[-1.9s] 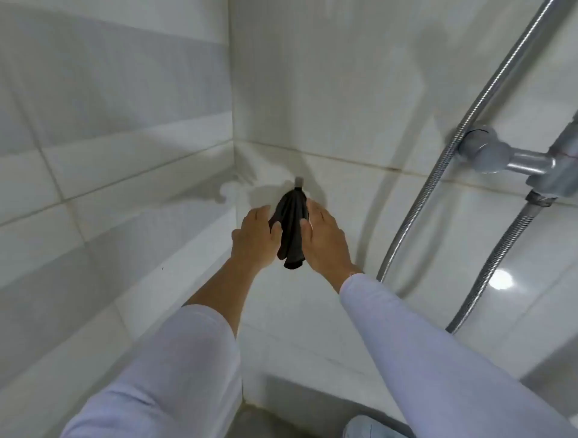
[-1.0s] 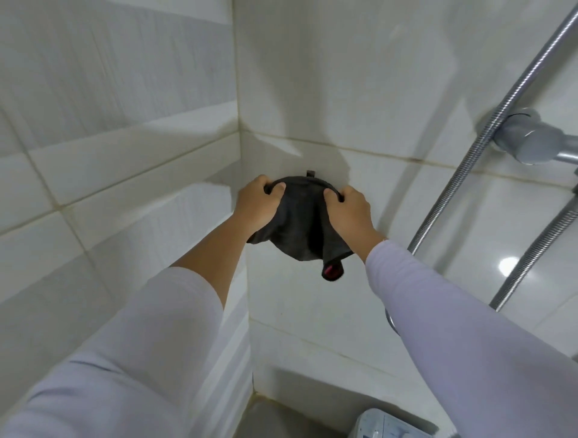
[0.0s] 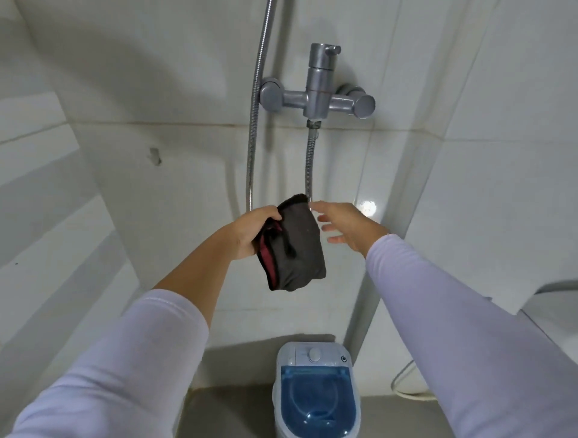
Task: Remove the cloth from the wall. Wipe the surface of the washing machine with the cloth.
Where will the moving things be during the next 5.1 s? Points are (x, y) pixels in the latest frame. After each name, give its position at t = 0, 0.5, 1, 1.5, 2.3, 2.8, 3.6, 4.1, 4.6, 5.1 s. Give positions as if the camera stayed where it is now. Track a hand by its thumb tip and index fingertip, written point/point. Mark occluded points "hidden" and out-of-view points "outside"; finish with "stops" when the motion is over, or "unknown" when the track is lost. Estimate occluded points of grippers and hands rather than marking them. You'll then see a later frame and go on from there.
dark gray and red cloth: (292, 246) (354, 318) (344, 346) (346, 370) (366, 374) (350, 352) (341, 360) (350, 349) (351, 361) (355, 374)
left hand: (281, 220)/(285, 226) (339, 285)/(339, 304) (335, 344)/(336, 331) (335, 362)/(331, 351) (332, 379)/(327, 362) (318, 381)/(314, 348) (315, 380)/(315, 345) stops
right hand: (308, 205)/(310, 215) (360, 301)/(357, 301) (350, 350)/(349, 336) (352, 373)/(353, 373) (361, 376)/(360, 365) (353, 355)/(349, 342) (346, 365)/(338, 362) (356, 353)/(349, 348) (357, 365)/(345, 356) (359, 375)/(348, 368)

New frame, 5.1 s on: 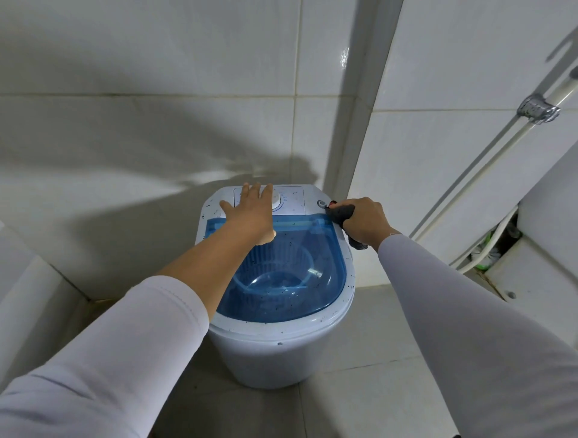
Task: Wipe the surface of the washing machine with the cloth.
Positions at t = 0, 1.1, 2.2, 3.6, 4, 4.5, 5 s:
dark gray and red cloth: (342, 217) (357, 260) (361, 311) (282, 336) (252, 331) (222, 338) (289, 278)
left hand: (267, 231)/(265, 181) (270, 269)/(256, 202) (270, 272)/(239, 212) (246, 301)/(227, 229) (242, 298)/(215, 229) (235, 294)/(205, 229) (225, 305)/(173, 258)
right hand: (349, 217)/(329, 212) (361, 260)/(340, 256) (372, 317)/(341, 303) (286, 346)/(271, 339) (247, 340)/(251, 323) (221, 351)/(217, 322) (291, 286)/(265, 281)

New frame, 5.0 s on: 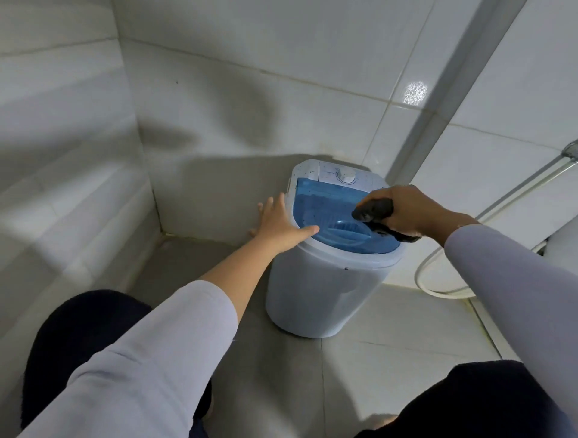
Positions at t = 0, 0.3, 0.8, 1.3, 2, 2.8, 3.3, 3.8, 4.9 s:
dark gray and red cloth: (377, 212) (358, 202) (327, 235) (315, 231) (300, 198) (299, 197) (299, 180) (309, 170) (308, 161)
left hand: (317, 228)/(281, 191) (328, 246)/(276, 211) (328, 249)/(269, 220) (326, 250)/(267, 220) (327, 251)/(270, 219) (295, 215)/(258, 182) (295, 217)/(259, 180) (295, 192)/(261, 167) (293, 197)/(261, 165)
right hand: (377, 218)/(358, 212) (361, 214)/(340, 198) (332, 232)/(307, 238) (316, 233)/(295, 233) (312, 193)/(285, 194) (309, 197)/(285, 196) (304, 180)/(287, 178) (319, 169)/(294, 165) (318, 158)/(303, 162)

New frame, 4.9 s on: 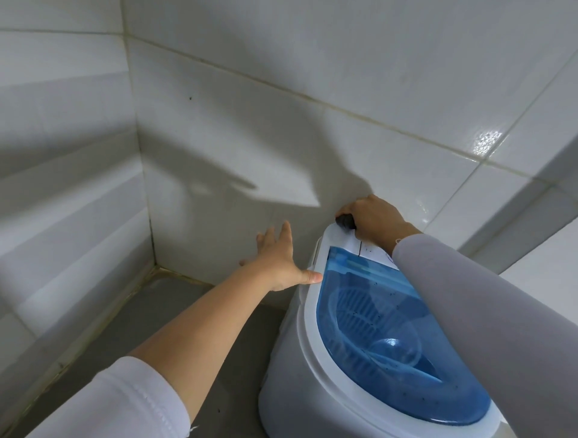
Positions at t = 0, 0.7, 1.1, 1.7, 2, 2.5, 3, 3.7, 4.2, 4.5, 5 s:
dark gray and red cloth: (347, 221) (394, 223) (383, 227) (380, 258) (402, 264) (418, 221) (417, 238) (435, 267) (430, 276) (447, 239) (417, 243)
left hand: (320, 275)/(282, 218) (323, 259)/(288, 214) (323, 260)/(289, 214) (321, 259)/(287, 211) (321, 260)/(287, 208) (359, 237)/(333, 188) (363, 247)/(341, 195) (363, 249)/(338, 197) stops
right hand: (362, 221)/(340, 221) (406, 225)/(380, 217) (393, 233)/(374, 226) (395, 259)/(362, 252) (422, 264)/(387, 265) (436, 224)/(397, 216) (431, 244)/(397, 231) (447, 276)/(422, 257) (440, 285)/(408, 269) (460, 245)/(428, 235) (433, 249)/(409, 241)

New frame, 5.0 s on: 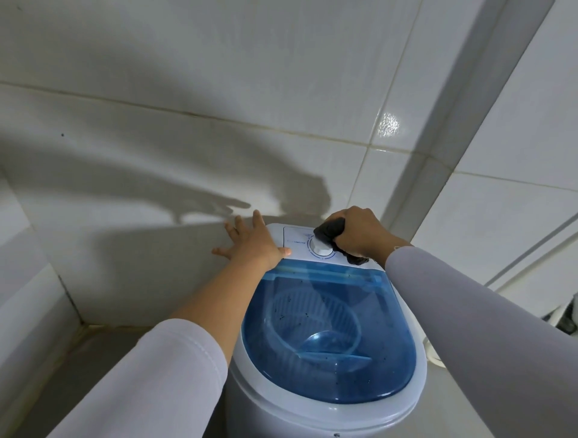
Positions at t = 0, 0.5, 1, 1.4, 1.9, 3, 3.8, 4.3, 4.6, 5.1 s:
dark gray and red cloth: (332, 232) (332, 244) (316, 216) (255, 239) (269, 259) (271, 269) (352, 278) (382, 280) (329, 247) (253, 287)
left hand: (288, 249)/(252, 207) (288, 248)/(253, 206) (267, 264)/(225, 231) (258, 315)/(219, 262) (258, 314)/(214, 256) (254, 311)/(206, 256) (251, 310)/(202, 254) (253, 310)/(203, 255) (255, 312)/(202, 253) (253, 324)/(198, 267)
right hand: (346, 235)/(326, 232) (338, 251)/(319, 250) (315, 220)/(305, 209) (268, 225)/(249, 218) (300, 273)/(253, 248) (296, 269)/(262, 253) (377, 280)/(345, 267) (402, 282)/(377, 268) (355, 249)/(324, 232) (280, 285)/(246, 275)

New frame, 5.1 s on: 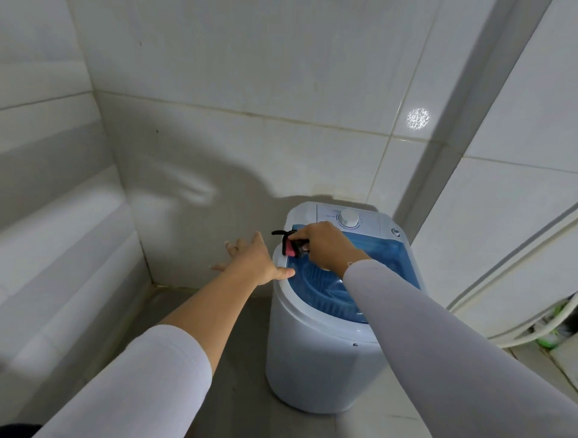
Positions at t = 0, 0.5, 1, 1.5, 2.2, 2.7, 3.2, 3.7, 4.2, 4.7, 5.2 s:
dark gray and red cloth: (294, 245) (320, 249) (352, 250) (394, 258) (298, 255) (317, 260) (356, 262) (403, 272) (326, 252) (303, 271) (343, 275)
left hand: (293, 272)/(251, 231) (293, 272)/(253, 230) (291, 272)/(250, 230) (291, 272)/(249, 230) (299, 284)/(256, 233) (299, 284)/(258, 233) (298, 284)/(257, 233) (299, 284)/(256, 232) (302, 296)/(258, 237) (304, 296)/(254, 240) (303, 297)/(257, 242)
right hand: (314, 243)/(288, 236) (342, 246)/(313, 237) (371, 251)/(344, 239) (409, 260)/(385, 250) (314, 251)/(292, 244) (339, 260)/(309, 249) (375, 265)/(348, 253) (416, 277)/(398, 266) (345, 251)/(325, 242) (319, 268)/(297, 259) (359, 275)/(336, 267)

